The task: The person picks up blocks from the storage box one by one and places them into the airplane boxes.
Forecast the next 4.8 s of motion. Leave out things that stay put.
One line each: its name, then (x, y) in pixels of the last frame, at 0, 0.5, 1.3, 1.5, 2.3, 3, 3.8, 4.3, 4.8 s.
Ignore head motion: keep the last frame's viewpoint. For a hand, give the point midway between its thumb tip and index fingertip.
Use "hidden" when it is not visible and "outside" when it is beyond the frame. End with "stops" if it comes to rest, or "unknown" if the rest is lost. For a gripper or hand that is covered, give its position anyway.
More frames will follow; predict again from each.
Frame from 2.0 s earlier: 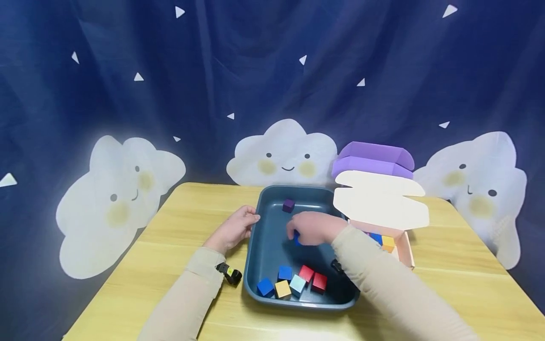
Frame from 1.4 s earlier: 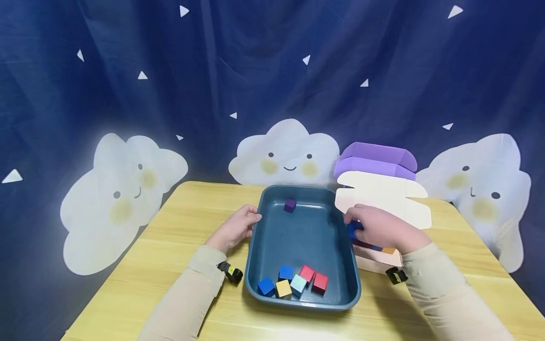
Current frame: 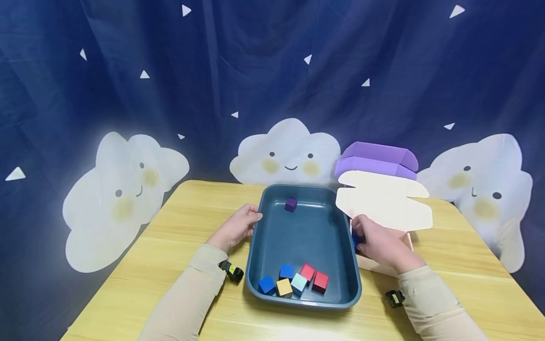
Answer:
blue block: (286, 272) (286, 272) (282, 274) (281, 275) (298, 245) (367, 236) (365, 244) stops
right hand: (357, 236) (337, 220) (283, 280) (282, 282) (295, 247) (364, 236) (363, 243) (358, 236) (306, 216)

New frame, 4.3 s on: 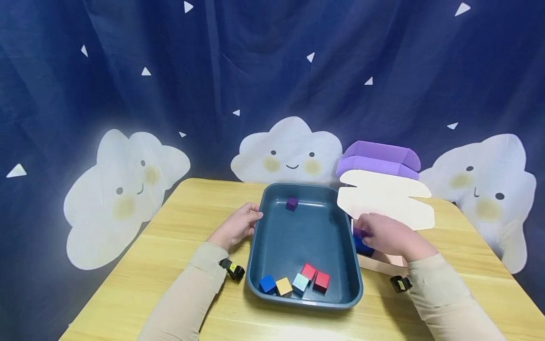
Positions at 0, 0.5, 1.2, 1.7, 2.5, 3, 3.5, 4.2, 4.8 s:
purple block: (292, 203) (292, 203) hidden hidden (310, 218) (370, 228) (379, 245) (378, 247) (380, 250)
right hand: (360, 236) (308, 215) (285, 214) (295, 213) (308, 221) (362, 232) (380, 246) (378, 246) (366, 240)

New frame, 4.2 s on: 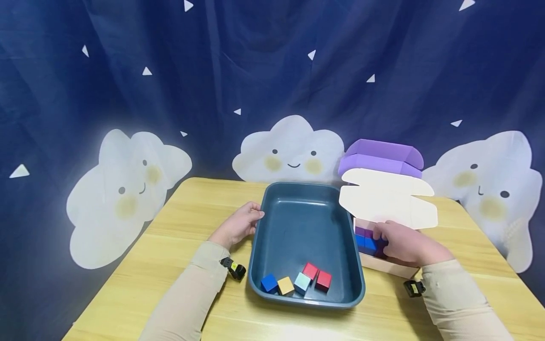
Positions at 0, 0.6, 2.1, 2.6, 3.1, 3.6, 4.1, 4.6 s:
red block: (310, 271) (310, 271) (309, 270) (308, 269) (309, 268) (308, 260) (321, 243) (365, 234)
right hand: (380, 246) (369, 239) (306, 271) (307, 277) (307, 276) (305, 265) (316, 247) (360, 235)

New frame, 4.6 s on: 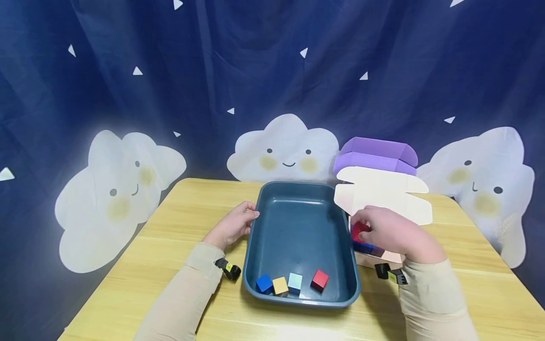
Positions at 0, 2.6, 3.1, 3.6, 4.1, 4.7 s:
red block: (359, 232) hidden (393, 254) stops
right hand: (355, 233) (394, 253) (390, 248) stops

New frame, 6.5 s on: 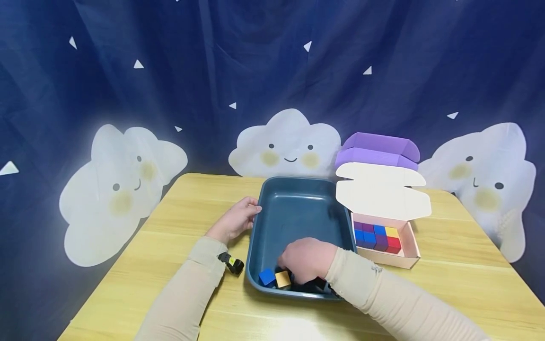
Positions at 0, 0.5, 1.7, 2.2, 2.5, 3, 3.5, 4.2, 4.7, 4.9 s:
light blue block: hidden (306, 246) (361, 242) stops
red block: (322, 274) (322, 274) (322, 274) (322, 274) (322, 274) (322, 274) (320, 277) (361, 231) (373, 241) (371, 243)
right hand: (292, 277) (304, 249) (363, 246) (361, 243) (349, 238) (322, 267) (322, 282) (357, 234) (370, 249) (366, 249)

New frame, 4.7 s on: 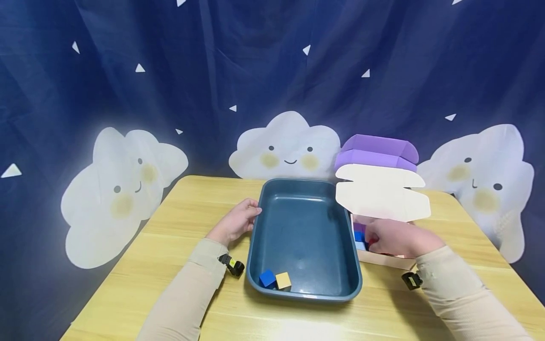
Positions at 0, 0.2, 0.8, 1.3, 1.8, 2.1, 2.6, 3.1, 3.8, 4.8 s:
blue block: (267, 278) (267, 278) (267, 278) (267, 278) (267, 278) (267, 278) (273, 282) (290, 274) (348, 238) (382, 246)
yellow block: (284, 280) (284, 280) (284, 280) (284, 280) (284, 280) (284, 280) (295, 282) (306, 283) (311, 282) (311, 282)
right hand: (370, 250) (366, 250) (367, 240) (344, 233) (290, 256) (271, 278) (273, 285) (290, 278) (345, 239) (383, 248)

